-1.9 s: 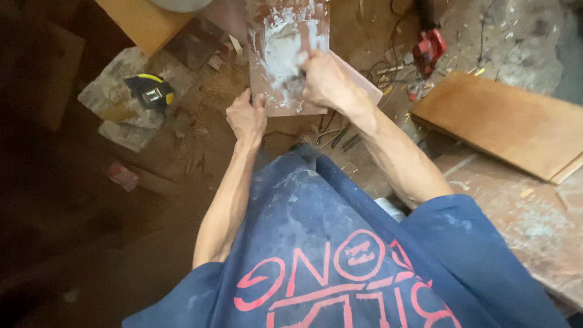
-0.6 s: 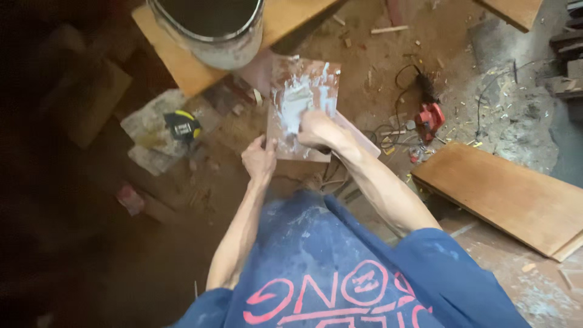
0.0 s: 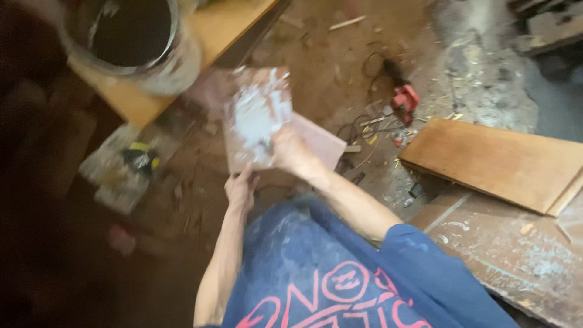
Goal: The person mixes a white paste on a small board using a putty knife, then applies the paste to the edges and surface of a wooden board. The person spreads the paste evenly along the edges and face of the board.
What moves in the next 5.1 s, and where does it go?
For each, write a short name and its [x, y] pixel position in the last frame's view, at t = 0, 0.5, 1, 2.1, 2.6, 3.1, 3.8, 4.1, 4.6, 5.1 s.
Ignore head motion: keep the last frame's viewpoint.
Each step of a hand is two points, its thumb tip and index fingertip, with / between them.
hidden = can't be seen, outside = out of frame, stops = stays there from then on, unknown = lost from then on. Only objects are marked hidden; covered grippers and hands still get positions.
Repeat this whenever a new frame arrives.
small mixing board with white paste: [258, 118] [272, 121] [388, 58] outside outside stops
putty knife: [272, 146] [357, 147] [438, 129] outside outside outside [450, 2] outside outside outside
left hand: [248, 165]/[248, 164] [264, 167]/[255, 159] [356, 104]/[347, 100] outside outside/[414, 1] outside/[412, 2] outside/[413, 0] outside outside outside
right hand: [273, 152]/[274, 144] [357, 145]/[349, 138] [448, 124]/[440, 115] outside outside [447, 9]/outside [449, 20]/[458, 4] [448, 7]/outside outside outside

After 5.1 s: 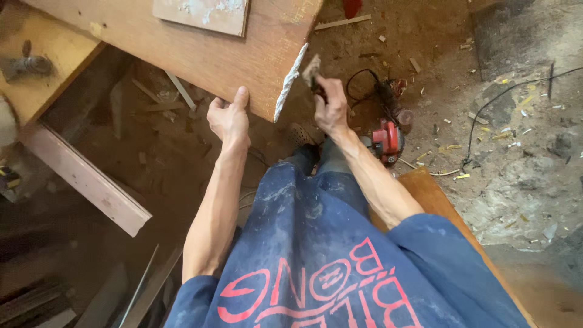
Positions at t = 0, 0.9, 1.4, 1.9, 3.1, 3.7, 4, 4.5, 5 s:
putty knife: [314, 77] [288, 134] [290, 86] [257, 56] [269, 88] [332, 52] [309, 71] [309, 75] [315, 50]
left hand: [244, 88]/[235, 93] [244, 88]/[226, 92] [246, 106]/[239, 100] [251, 108]/[247, 100] [241, 105]/[247, 99] [234, 81]/[232, 90] [232, 79]/[232, 87] [233, 80]/[232, 87] [243, 90]/[243, 95]
right hand: [320, 90]/[314, 71] [290, 140]/[289, 120] [322, 76]/[288, 96] [280, 41]/[276, 67] [279, 73]/[273, 99] [343, 69]/[328, 48] [313, 92]/[311, 71] [310, 95]/[308, 73] [361, 52]/[312, 60]

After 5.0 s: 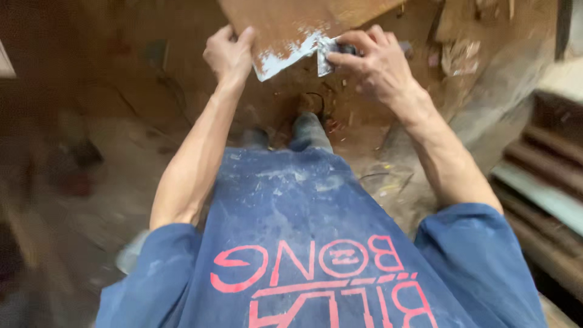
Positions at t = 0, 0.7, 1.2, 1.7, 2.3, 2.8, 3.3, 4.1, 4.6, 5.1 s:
putty knife: [337, 54] [351, 3] outside [400, 6] [289, 83] [312, 86] [323, 62] [361, 32] [373, 19] [380, 50]
left hand: [250, 31]/[244, 36] [249, 33]/[243, 34] [248, 32]/[244, 32] [248, 24]/[242, 28] [250, 17]/[246, 25] [248, 22]/[228, 0] outside [316, 9]/outside [319, 7]/outside [321, 6]/outside
right hand: [363, 83]/[331, 59] [376, 21]/[346, 27] outside/[365, 0] [396, 34]/[390, 15] [280, 94]/[295, 79] [302, 89]/[315, 74] [318, 73]/[334, 56] [353, 46]/[368, 27] [377, 33]/[366, 32] [378, 59]/[373, 50]

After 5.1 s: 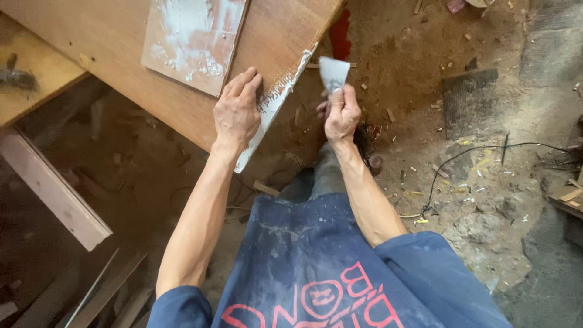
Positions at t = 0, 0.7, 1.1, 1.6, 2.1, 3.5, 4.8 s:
putty knife: [333, 82] [327, 52] [281, 94] [300, 18] outside [341, 21] outside
left hand: [247, 96]/[258, 75] [217, 123]/[215, 111] [226, 167]/[222, 161] [226, 177]/[219, 171] [236, 116]/[233, 106] [239, 78]/[236, 62] [311, 107]/[303, 108]
right hand: [335, 91]/[328, 86] [342, 72]/[331, 58] [294, 73]/[281, 95] [321, 16]/[302, 26] outside [357, 41]/[344, 22] outside

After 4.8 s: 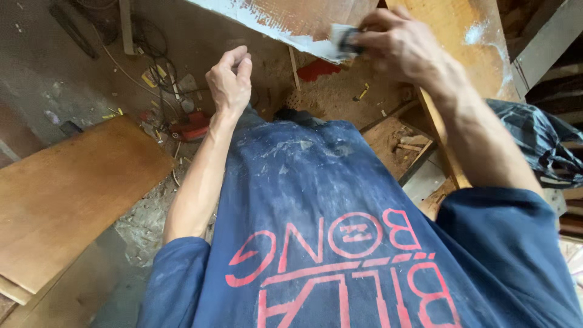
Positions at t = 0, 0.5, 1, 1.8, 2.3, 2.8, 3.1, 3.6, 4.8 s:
putty knife: [348, 41] [306, 19] [302, 14] [302, 28] [339, 90] [295, 69] [317, 68] [312, 80] [303, 33]
left hand: [246, 57]/[242, 47] [239, 60]/[237, 51] [210, 67]/[207, 60] [199, 52]/[194, 44] outside outside outside outside outside
right hand: [369, 58]/[349, 42] [321, 37]/[310, 20] [317, 22]/[300, 19] [322, 47]/[305, 34] [333, 101]/[347, 85] [284, 70]/[306, 74] [304, 74]/[326, 74] [306, 78]/[323, 77] [314, 60]/[299, 34]

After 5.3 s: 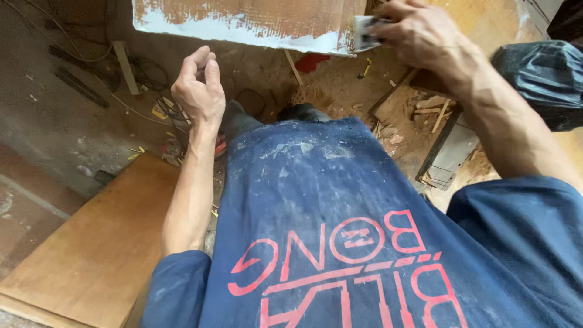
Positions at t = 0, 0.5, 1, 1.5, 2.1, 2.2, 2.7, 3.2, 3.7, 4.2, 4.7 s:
putty knife: [371, 32] [322, 81] [261, 68] [247, 67] [234, 55] [204, 57] [181, 60] [173, 62] [159, 68] [168, 17] [163, 15]
left hand: [211, 61]/[206, 48] [251, 8]/outside outside outside outside outside outside outside outside [80, 70]/[73, 58] [110, 73]/[102, 62]
right hand: [392, 43]/[375, 35] [312, 90]/[329, 75] [252, 71]/[271, 68] [236, 70]/[255, 66] [214, 62]/[234, 61] [198, 63]/[217, 57] [168, 59]/[192, 56] [152, 63]/[179, 59] [162, 82]/[154, 53] [190, 11]/[171, 23] outside/[169, 20]

